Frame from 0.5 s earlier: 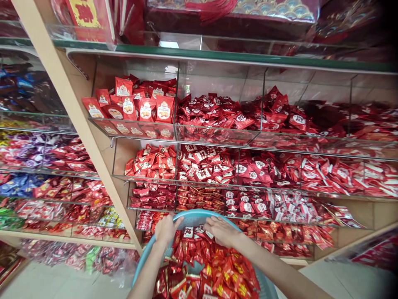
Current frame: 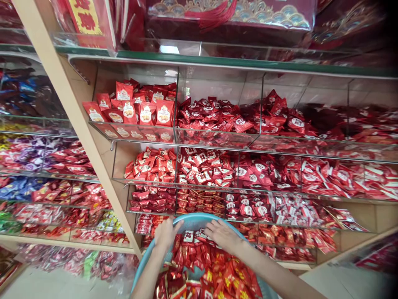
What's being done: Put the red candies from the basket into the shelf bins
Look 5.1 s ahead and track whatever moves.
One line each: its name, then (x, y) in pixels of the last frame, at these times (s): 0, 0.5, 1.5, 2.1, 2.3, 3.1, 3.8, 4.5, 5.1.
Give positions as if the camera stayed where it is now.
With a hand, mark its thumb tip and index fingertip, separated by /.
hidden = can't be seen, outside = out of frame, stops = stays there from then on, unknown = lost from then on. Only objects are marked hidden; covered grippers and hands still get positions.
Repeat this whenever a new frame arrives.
blue plastic basin of candies: (203, 270) (203, 269) (204, 271) (204, 267) (202, 266) (202, 260) (202, 264) (201, 266) (202, 270)
red candy packet with white label: hidden (202, 177) (197, 225) hidden hidden (202, 234) (202, 234) (202, 234) hidden
red candy packet with white label: hidden hidden hidden hidden hidden hidden (227, 160) (216, 193) (207, 228)
right hand: (213, 235)/(205, 235) (213, 183)/(201, 174) (205, 230)/(194, 216) (202, 229)/(193, 231) (201, 225)/(191, 224) (229, 168)/(229, 170) (234, 162)/(234, 166) (229, 195)/(229, 198) (211, 225)/(218, 231)

